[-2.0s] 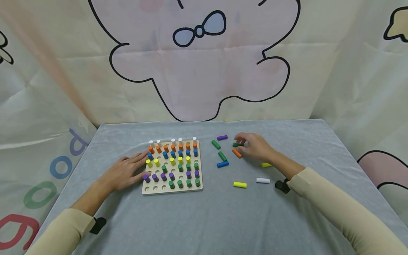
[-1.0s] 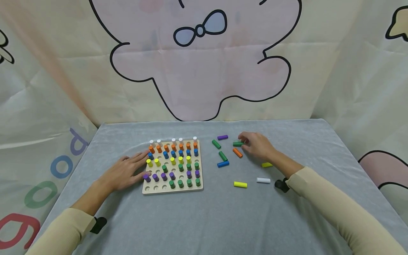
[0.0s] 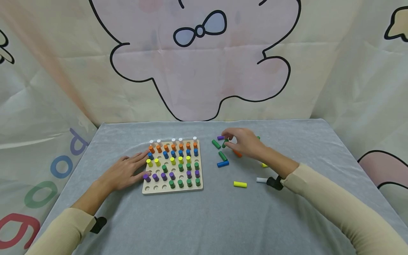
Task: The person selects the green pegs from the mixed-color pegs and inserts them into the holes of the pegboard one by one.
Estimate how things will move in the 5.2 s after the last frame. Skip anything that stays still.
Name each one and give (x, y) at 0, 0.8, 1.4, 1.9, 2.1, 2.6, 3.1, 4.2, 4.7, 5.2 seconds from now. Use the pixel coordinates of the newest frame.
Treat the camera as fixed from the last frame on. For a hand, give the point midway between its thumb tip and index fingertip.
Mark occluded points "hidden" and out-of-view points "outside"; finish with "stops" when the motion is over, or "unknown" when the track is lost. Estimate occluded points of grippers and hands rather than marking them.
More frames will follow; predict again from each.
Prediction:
green peg: (225, 143) (189, 155) (172, 165) (165, 174) (164, 177) (163, 181) (163, 183) stops
right hand: (225, 141) (188, 154) (169, 165) (161, 174) (160, 176) (159, 181) (159, 183) (208, 154) (219, 152) (225, 153)

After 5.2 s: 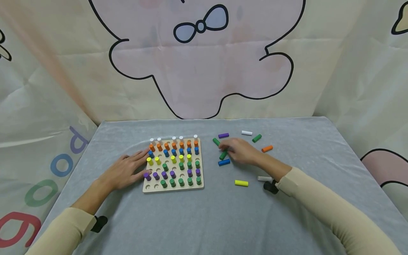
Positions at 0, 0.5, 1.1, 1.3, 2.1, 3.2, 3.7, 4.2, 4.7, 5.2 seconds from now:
green peg: (223, 155) (225, 155) (224, 154) (222, 153) (216, 153) (197, 151) (177, 157) (159, 168) (152, 176) (152, 182)
right hand: (226, 152) (227, 152) (228, 151) (226, 150) (216, 153) (195, 153) (176, 159) (156, 170) (149, 178) (148, 182)

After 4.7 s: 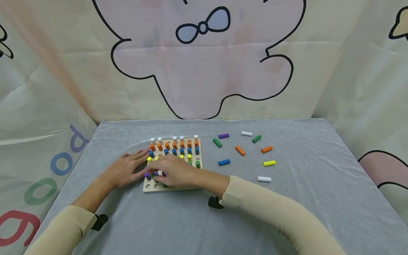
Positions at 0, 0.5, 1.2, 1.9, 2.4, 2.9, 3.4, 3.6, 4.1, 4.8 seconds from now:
green peg: (153, 176) (153, 182) (156, 184) stops
right hand: (150, 178) (149, 181) (161, 170) (200, 147) (216, 142) (221, 144) (221, 144) (221, 145) (221, 143) (220, 138)

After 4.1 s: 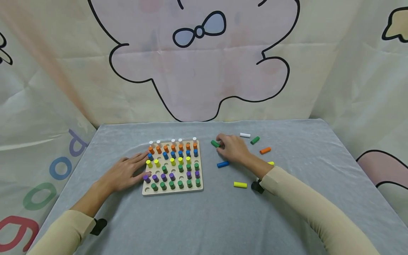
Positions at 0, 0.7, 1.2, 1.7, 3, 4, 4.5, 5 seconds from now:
green peg: (215, 144) (217, 142) (210, 144) (191, 152) (147, 177) (143, 183) (144, 184) (145, 186)
right hand: (220, 145) (218, 140) (210, 142) (191, 150) (146, 177) (142, 184) (142, 185) (144, 186)

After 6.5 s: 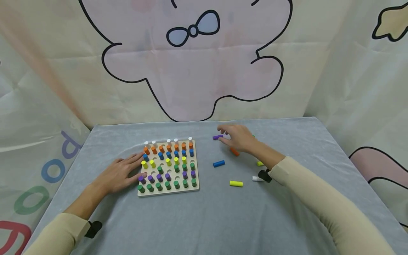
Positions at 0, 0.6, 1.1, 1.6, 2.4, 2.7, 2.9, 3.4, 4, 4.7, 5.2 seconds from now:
green peg: (250, 139) (250, 139) (251, 139) (250, 139) (249, 140) (248, 138) (247, 138) (241, 139) (225, 139) (195, 146) (183, 152)
right hand: (221, 136) (253, 134) (256, 136) (255, 137) (255, 138) (253, 137) (250, 136) (243, 136) (227, 139) (195, 147) (181, 153)

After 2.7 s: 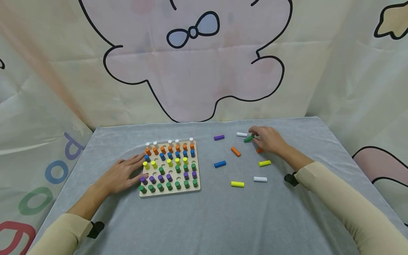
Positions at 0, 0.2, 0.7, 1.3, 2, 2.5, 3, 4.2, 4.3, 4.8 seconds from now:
green peg: (249, 139) (247, 138) (242, 139) (226, 140) (196, 147) (184, 153) (172, 161) (169, 168) stops
right hand: (254, 137) (251, 136) (244, 137) (228, 139) (196, 148) (182, 153) (171, 160) (167, 168) stops

